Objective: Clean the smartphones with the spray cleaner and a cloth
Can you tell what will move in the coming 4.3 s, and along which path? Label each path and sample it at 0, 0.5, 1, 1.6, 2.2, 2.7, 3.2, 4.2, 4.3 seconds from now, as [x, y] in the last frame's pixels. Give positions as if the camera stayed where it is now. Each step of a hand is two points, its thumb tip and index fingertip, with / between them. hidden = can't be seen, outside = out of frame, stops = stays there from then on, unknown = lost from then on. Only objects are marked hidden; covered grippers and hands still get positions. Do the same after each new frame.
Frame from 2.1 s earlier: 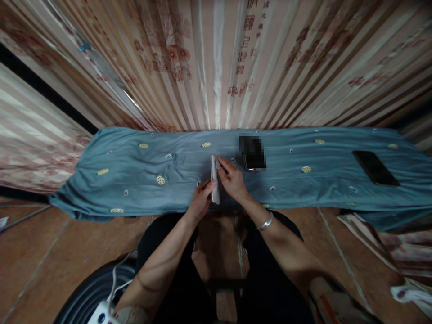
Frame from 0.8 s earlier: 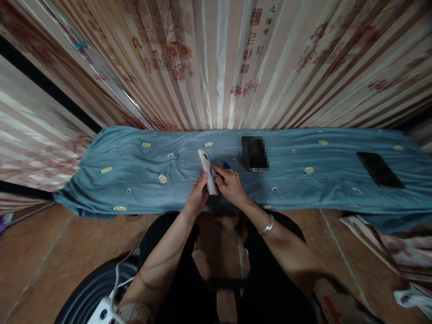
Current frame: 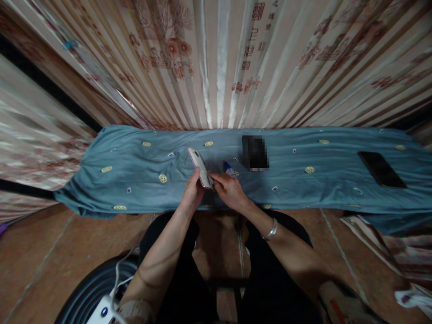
white smartphone: [200, 168] [199, 167] [199, 166] [202, 167] [209, 169] [214, 173] [220, 178] stops
small grey cloth: [211, 180] [212, 183] [210, 184] [209, 183] [214, 180] [215, 165] [218, 159] [225, 164] [225, 164]
left hand: [199, 165]/[205, 170] [196, 163]/[204, 168] [197, 162]/[206, 169] [204, 166]/[209, 173] [212, 171]/[216, 173] [217, 176]/[220, 174] [224, 181]/[226, 177] [228, 186]/[228, 180] [228, 186]/[227, 180]
right hand: [214, 182]/[204, 176] [217, 186]/[206, 181] [214, 186]/[204, 181] [212, 185]/[204, 180] [215, 177]/[207, 172] [217, 173]/[209, 164] [221, 169]/[213, 158] [227, 165]/[219, 157] [226, 166]/[218, 158]

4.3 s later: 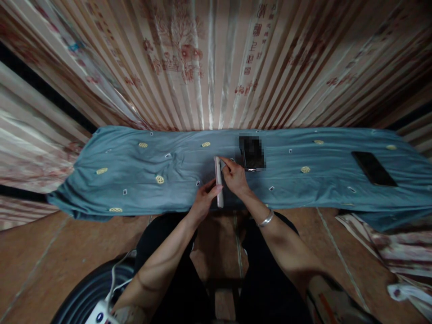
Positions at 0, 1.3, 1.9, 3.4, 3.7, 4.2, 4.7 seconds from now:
white smartphone: [219, 181] [205, 173] [199, 169] [195, 167] [197, 167] [204, 168] [211, 173]
small grey cloth: [222, 165] [210, 173] [208, 179] [205, 186] [205, 186] [208, 181] [213, 165]
left hand: [225, 186]/[225, 181] [209, 175]/[210, 172] [203, 170]/[205, 173] [201, 166]/[203, 174] [203, 168]/[204, 174] [208, 172]/[209, 173] [213, 176]/[213, 176]
right hand: [224, 166]/[216, 158] [213, 175]/[205, 169] [212, 180]/[204, 174] [208, 188]/[202, 182] [206, 187]/[201, 180] [209, 182]/[203, 175] [213, 175]/[206, 163]

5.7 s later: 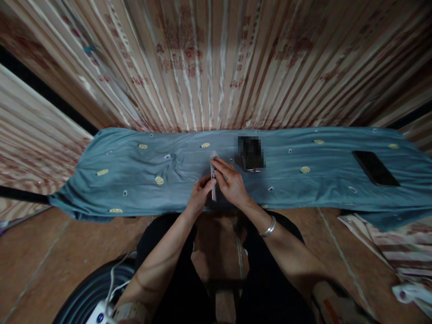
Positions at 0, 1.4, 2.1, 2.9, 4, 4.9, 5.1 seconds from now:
left hand: [215, 179]/[216, 178] [198, 172]/[213, 175] [198, 170]/[213, 174] [203, 173]/[212, 176] [196, 171]/[209, 174] [202, 172]/[212, 174] [201, 173]/[212, 174]

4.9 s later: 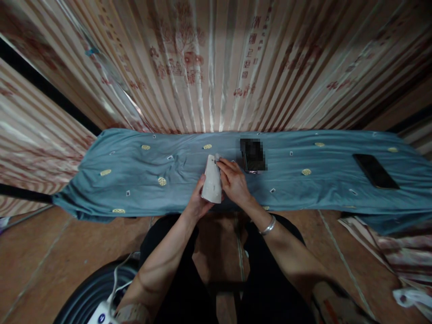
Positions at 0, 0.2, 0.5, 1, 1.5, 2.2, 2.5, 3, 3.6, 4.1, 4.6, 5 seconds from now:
white smartphone: [212, 180] [211, 180] [208, 178] [202, 180] [203, 187] [203, 182] [204, 182] [202, 178] [198, 176] [195, 175] [192, 174] [197, 174]
small grey cloth: [217, 158] [217, 158] [215, 160] [197, 171] [197, 166] [208, 163] [209, 165] [207, 166] [202, 168] [200, 170] [199, 174] [204, 183]
left hand: [205, 173]/[215, 175] [204, 174]/[215, 175] [199, 172]/[212, 173] [198, 173]/[205, 175] [203, 180]/[207, 188] [203, 180]/[209, 189] [204, 180]/[210, 189] [202, 179]/[209, 183] [202, 178]/[203, 174] [200, 178]/[199, 169] stops
right hand: [222, 172]/[213, 163] [222, 170]/[213, 162] [218, 174]/[209, 165] [204, 186]/[191, 176] [205, 179]/[192, 167] [211, 171]/[205, 157] [212, 171]/[206, 158] [209, 174]/[204, 163] [207, 178]/[200, 168] [206, 181]/[197, 171] [207, 185]/[196, 176] [203, 184]/[196, 176]

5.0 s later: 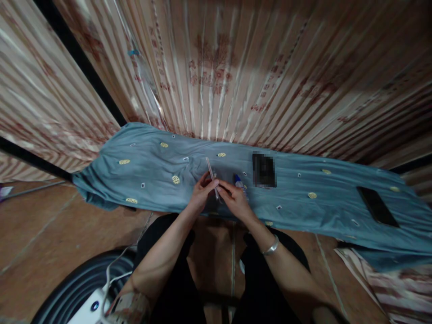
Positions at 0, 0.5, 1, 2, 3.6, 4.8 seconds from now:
white smartphone: [213, 178] [220, 184] [223, 189] [212, 180] [205, 181] [217, 169]
small grey cloth: [218, 187] [220, 179] [222, 178] [216, 187] [217, 192] [213, 192]
left hand: [218, 180]/[213, 172] [227, 191]/[221, 177] [230, 195]/[223, 180] [217, 179]/[214, 178] [197, 169]/[208, 175] [209, 174]/[208, 165]
right hand: [217, 188]/[211, 180] [220, 182]/[216, 177] [222, 178]/[219, 174] [213, 194]/[210, 183] [219, 200]/[212, 186] [221, 188]/[222, 188]

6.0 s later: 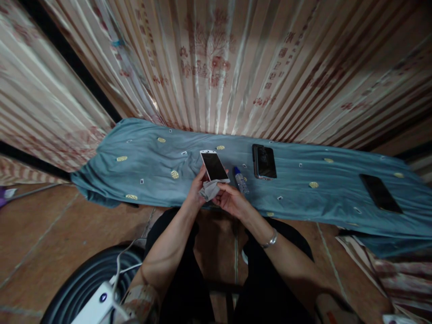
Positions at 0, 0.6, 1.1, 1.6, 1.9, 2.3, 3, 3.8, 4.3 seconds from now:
white smartphone: [214, 167] [209, 167] [214, 168] [218, 173] [220, 175] [225, 182] [221, 177] [216, 172] [213, 170]
small grey cloth: [210, 190] [226, 181] [211, 180] [214, 176] [219, 171] [227, 164] [228, 167] [221, 178] [218, 183]
left hand: [209, 164]/[215, 160] [204, 163]/[209, 159] [206, 169]/[218, 171] unknown
right hand: [214, 183]/[213, 184] [229, 180]/[223, 175] [212, 195]/[206, 179] [218, 190]/[208, 175] [222, 185]/[213, 169] [230, 176]/[224, 162] [231, 177]/[225, 163] [225, 187]/[216, 176] [222, 192]/[212, 181]

